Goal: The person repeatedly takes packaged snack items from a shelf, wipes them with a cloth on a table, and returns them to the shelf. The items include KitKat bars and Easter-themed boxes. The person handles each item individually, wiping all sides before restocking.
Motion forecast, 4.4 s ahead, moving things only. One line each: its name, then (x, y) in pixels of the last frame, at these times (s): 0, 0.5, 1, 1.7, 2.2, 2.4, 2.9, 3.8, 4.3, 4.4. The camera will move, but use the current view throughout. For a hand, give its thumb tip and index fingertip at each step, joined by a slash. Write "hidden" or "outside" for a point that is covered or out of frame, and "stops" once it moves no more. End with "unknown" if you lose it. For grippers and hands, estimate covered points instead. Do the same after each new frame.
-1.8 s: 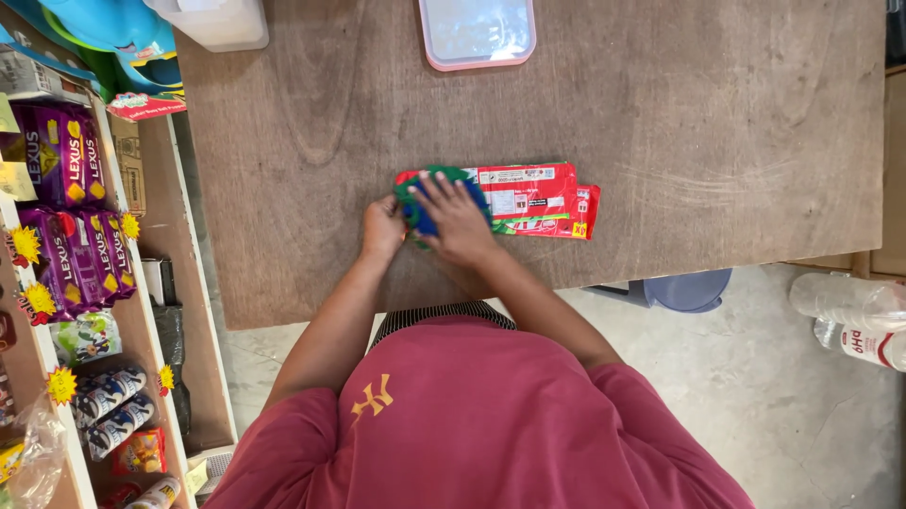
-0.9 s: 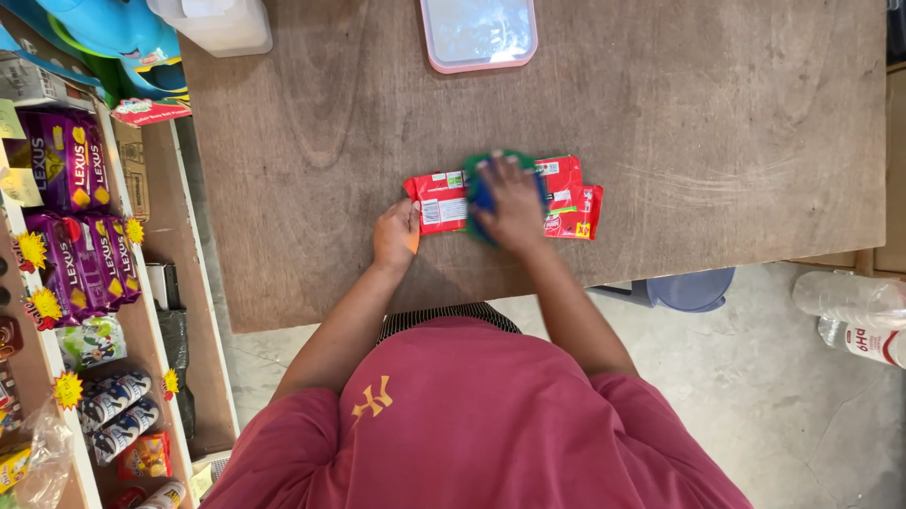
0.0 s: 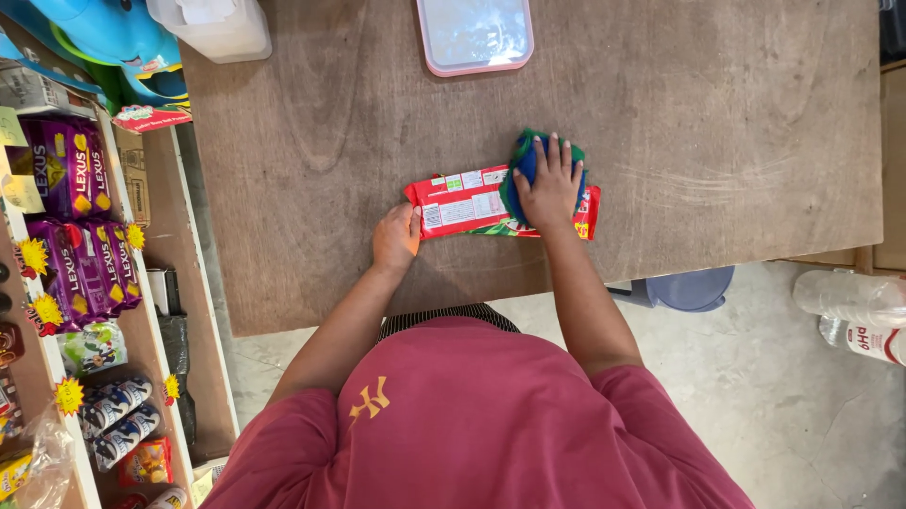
blue and green cloth: (545, 178) (475, 201) (548, 209) (546, 216) (546, 234) (538, 234) (473, 214) (461, 212) (462, 202) (462, 211)
red and green KitKat pack: (493, 198) (495, 196) (498, 204) (509, 196) (502, 203) (501, 210) stops
left hand: (419, 209)/(413, 214) (421, 210)/(415, 217) (419, 192)/(417, 195) (436, 185)/(432, 180) (408, 202)/(417, 196) (408, 211)/(414, 199) (423, 207)/(427, 215) (418, 214)/(422, 214) stops
right hand: (514, 172)/(539, 137) (448, 221)/(448, 173) (526, 215)/(528, 174) (524, 210)/(531, 183) (530, 245)/(517, 215) (541, 241)/(533, 205) (441, 233)/(463, 183) (430, 239)/(435, 185) (429, 223)/(439, 175) (433, 235)/(439, 187)

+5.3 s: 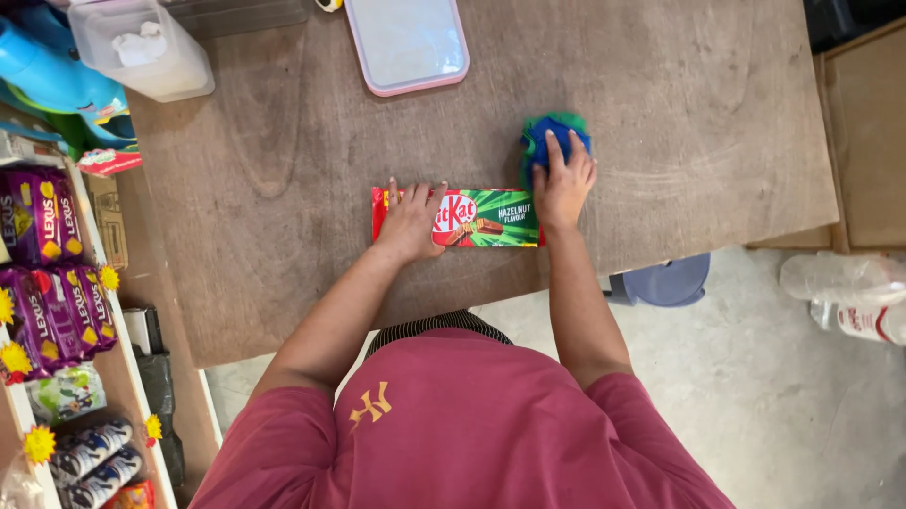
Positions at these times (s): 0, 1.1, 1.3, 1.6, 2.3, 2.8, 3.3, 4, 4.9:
blue and green cloth: (556, 150) (577, 171) stops
red and green KitKat pack: (460, 216) (333, 440) outside outside outside outside outside hidden hidden
left hand: (440, 249)/(439, 181) (333, 375)/(322, 367) (257, 463)/(245, 459) outside outside outside outside outside outside
right hand: (535, 166)/(550, 135) (459, 298)/(449, 280) (360, 371)/(354, 358) outside outside outside outside outside outside

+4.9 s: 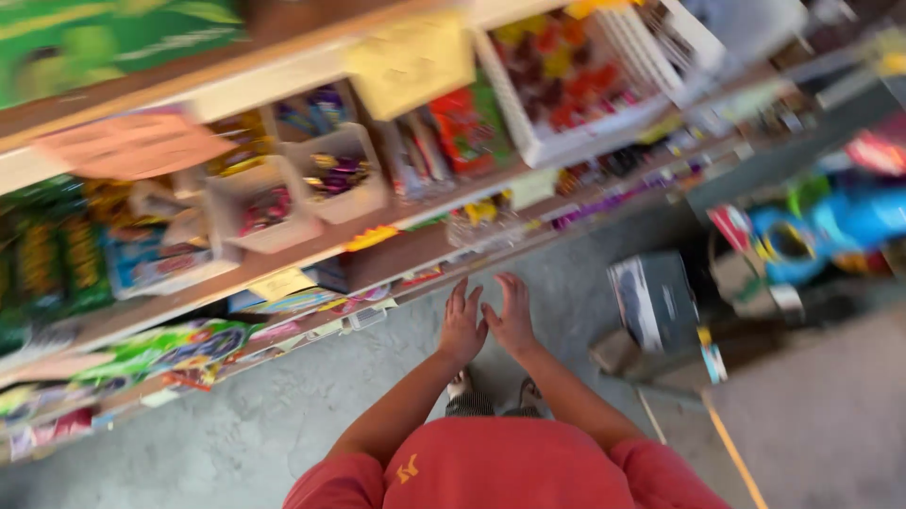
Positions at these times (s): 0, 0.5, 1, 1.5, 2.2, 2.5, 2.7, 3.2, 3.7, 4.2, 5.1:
left hand: (484, 323)/(475, 287) (663, 401)/(685, 378) outside outside outside outside outside outside outside outside outside
right hand: (484, 308)/(496, 278) (684, 407)/(727, 402) outside outside outside outside outside outside outside outside outside

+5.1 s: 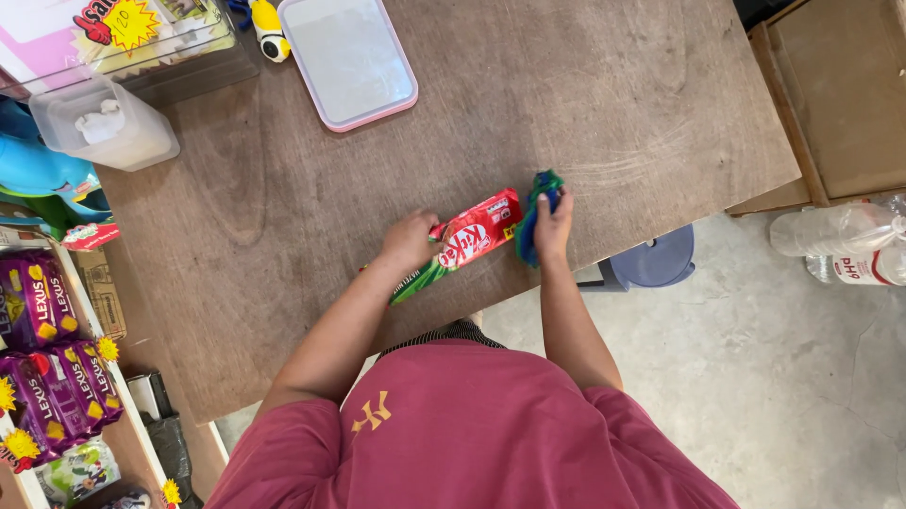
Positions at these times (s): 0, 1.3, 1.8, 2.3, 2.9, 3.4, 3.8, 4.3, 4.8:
blue and green cloth: (538, 216) (375, 249) (426, 219) (402, 204) (377, 228) (452, 210) (490, 204) (484, 215) (502, 216)
red and green KitKat pack: (450, 246) (422, 232) (414, 232) (413, 233) (418, 236) (420, 245) stops
left hand: (442, 249)/(434, 224) (340, 258)/(329, 230) (348, 249)/(327, 229) (343, 255)/(330, 237) (342, 246)/(331, 231) (417, 261)/(402, 232) (438, 272)/(405, 223) (445, 269)/(413, 217) (454, 262)/(433, 203)
right hand: (543, 195)/(561, 181) (354, 282)/(349, 231) (402, 240)/(410, 195) (377, 221)/(383, 179) (359, 253)/(355, 211) (424, 226)/(437, 187) (462, 219)/(479, 182) (462, 237)/(470, 199) (480, 231)/(488, 201)

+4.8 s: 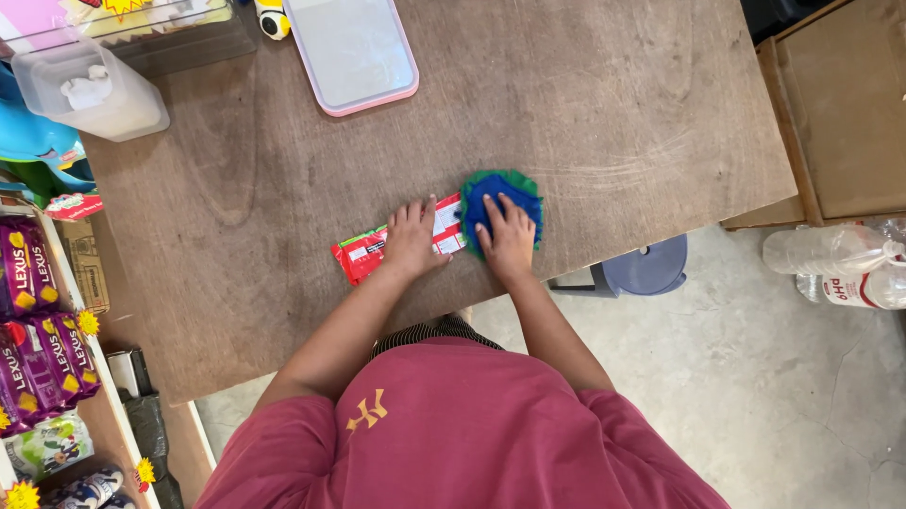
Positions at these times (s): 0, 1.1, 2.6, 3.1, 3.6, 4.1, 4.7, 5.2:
blue and green cloth: (500, 211) (528, 222) stops
red and green KitKat pack: (419, 238) (399, 257) outside outside outside outside outside outside
left hand: (449, 256)/(431, 195) (365, 243)/(374, 229) outside outside outside outside outside outside
right hand: (478, 226)/(487, 196) (448, 263)/(439, 232) outside outside outside outside outside outside

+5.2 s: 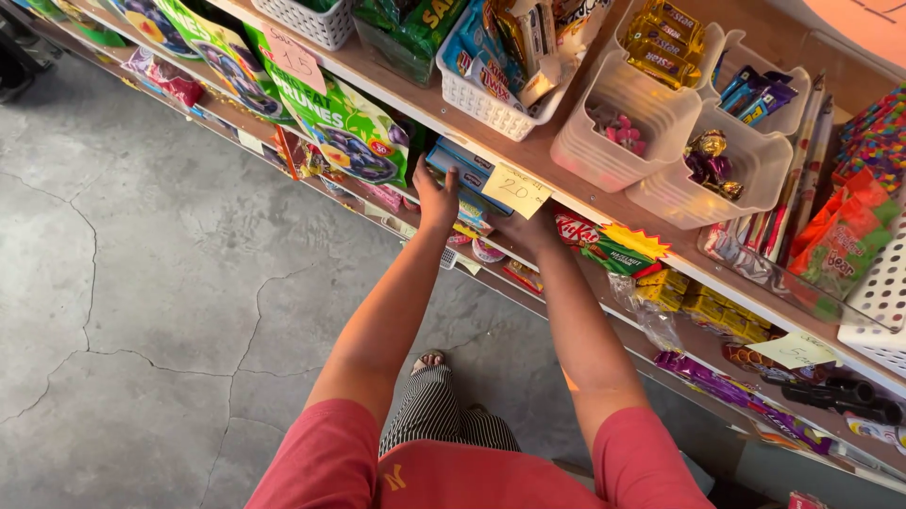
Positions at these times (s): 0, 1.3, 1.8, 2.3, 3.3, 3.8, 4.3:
stack of Easter boxes: (470, 184) (464, 194) (463, 196) (497, 253) outside outside outside
left hand: (453, 167)/(421, 152) (437, 198)/(418, 190) (439, 204)/(428, 193) (441, 231)/(434, 214) outside outside outside
right hand: (483, 215)/(494, 186) (472, 239)/(499, 186) (478, 235)/(485, 185) (510, 285)/(540, 252) outside outside outside

